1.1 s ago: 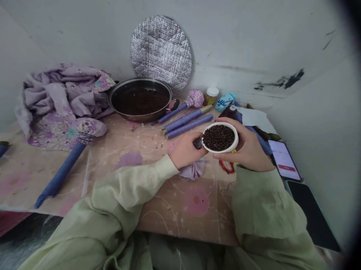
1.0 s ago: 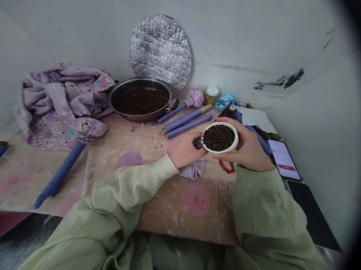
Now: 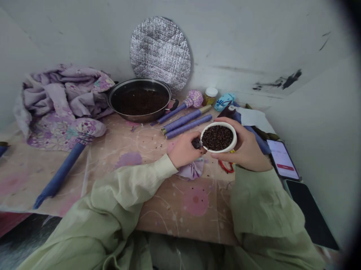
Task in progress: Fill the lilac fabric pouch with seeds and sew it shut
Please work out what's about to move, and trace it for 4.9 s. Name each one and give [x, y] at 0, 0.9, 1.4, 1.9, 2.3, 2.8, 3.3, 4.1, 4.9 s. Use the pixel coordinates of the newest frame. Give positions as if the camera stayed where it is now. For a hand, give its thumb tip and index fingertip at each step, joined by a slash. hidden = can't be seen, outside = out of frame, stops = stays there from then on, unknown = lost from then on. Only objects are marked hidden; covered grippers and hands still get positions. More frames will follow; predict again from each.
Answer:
left hand: [204, 148]/[206, 145] [208, 146]/[207, 148] [210, 152]/[209, 150] [208, 153]/[208, 149] [208, 159]/[207, 152] [200, 162]/[197, 132] [193, 161]/[190, 143] stops
right hand: [210, 154]/[215, 122] [210, 144]/[219, 129] [212, 144]/[222, 128] [214, 151]/[211, 149] [211, 151]/[210, 150] [213, 148]/[213, 148] [196, 149]/[194, 148] [208, 174]/[206, 175] [209, 173]/[208, 175]

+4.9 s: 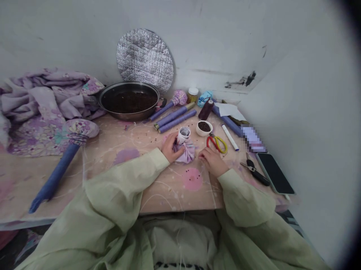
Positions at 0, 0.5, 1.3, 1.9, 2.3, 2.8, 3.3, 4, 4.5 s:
right hand: [200, 156]/[200, 159] [184, 130]/[184, 134] [198, 138]/[197, 140] [197, 126]/[195, 128] [194, 132]/[192, 135] [216, 154]/[219, 156] [215, 153]/[214, 157] [219, 150]/[218, 152] [187, 131]/[186, 134]

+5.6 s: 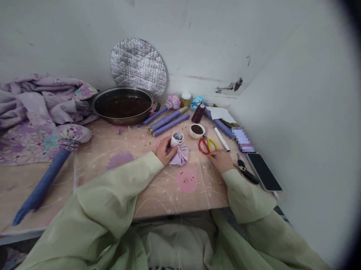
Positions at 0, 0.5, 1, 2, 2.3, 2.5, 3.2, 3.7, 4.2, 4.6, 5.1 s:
right hand: [208, 155]/[208, 156] [211, 156]/[210, 157] [182, 135]/[185, 138] [180, 133]/[180, 136] [185, 170]/[184, 171] [183, 172]/[180, 174] [181, 173]/[181, 174] [181, 135]/[181, 137] [189, 162]/[191, 164] [193, 178]/[192, 179] [185, 181]/[184, 184]

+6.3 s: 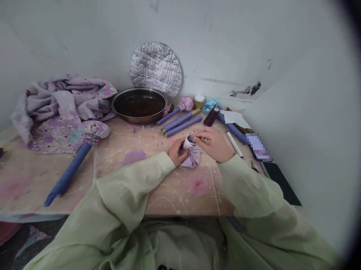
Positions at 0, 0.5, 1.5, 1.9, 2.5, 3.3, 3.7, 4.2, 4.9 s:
small white cup of dark seeds: [210, 134] [210, 134] [210, 134] [210, 134] [210, 134] [210, 134] [209, 135] [210, 128] [206, 127]
left hand: [190, 151]/[189, 139] [192, 153]/[190, 144] [193, 155]/[186, 132] [193, 154]/[189, 148] [190, 144]/[186, 143] [193, 141]/[188, 137] [191, 141]/[192, 135] [194, 141]/[192, 135] [196, 142]/[200, 123]
right hand: [195, 138]/[192, 140] [191, 147]/[188, 137] [189, 153]/[187, 137] [205, 137]/[203, 124] [212, 133]/[210, 121] [213, 128]/[219, 119] [204, 140]/[213, 132] [203, 135]/[211, 122] [199, 139]/[203, 118]

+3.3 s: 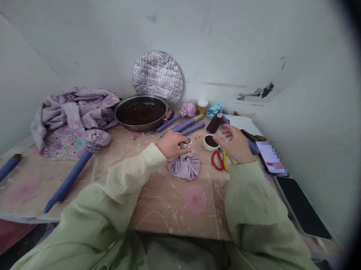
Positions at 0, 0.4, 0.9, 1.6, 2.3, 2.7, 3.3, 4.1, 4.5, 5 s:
small white cup of dark seeds: [212, 143] [212, 143] [210, 137] [202, 138] stops
left hand: [190, 151]/[186, 147] [188, 151]/[189, 145] [190, 153]/[188, 145] [192, 155]/[196, 133] [191, 154]/[197, 137] [185, 154]/[195, 137] [186, 153]/[192, 140] [186, 154]/[194, 137] [186, 154]/[195, 138] [191, 149]/[192, 138]
right hand: [214, 137]/[221, 127] [205, 148]/[216, 139] [202, 145]/[212, 131] [195, 151]/[200, 128] [195, 153]/[199, 129] [196, 155]/[199, 129] [194, 155]/[198, 130] [194, 155]/[198, 130] [194, 153]/[198, 130] [194, 151]/[200, 129]

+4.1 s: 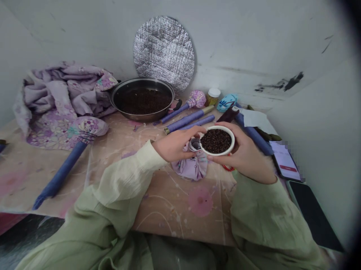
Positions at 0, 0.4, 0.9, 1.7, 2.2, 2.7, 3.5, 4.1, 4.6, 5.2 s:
left hand: [196, 154]/[209, 135] [197, 154]/[209, 136] [205, 150]/[205, 136] [202, 145]/[203, 138] [195, 155]/[205, 139] [201, 155]/[208, 141] stops

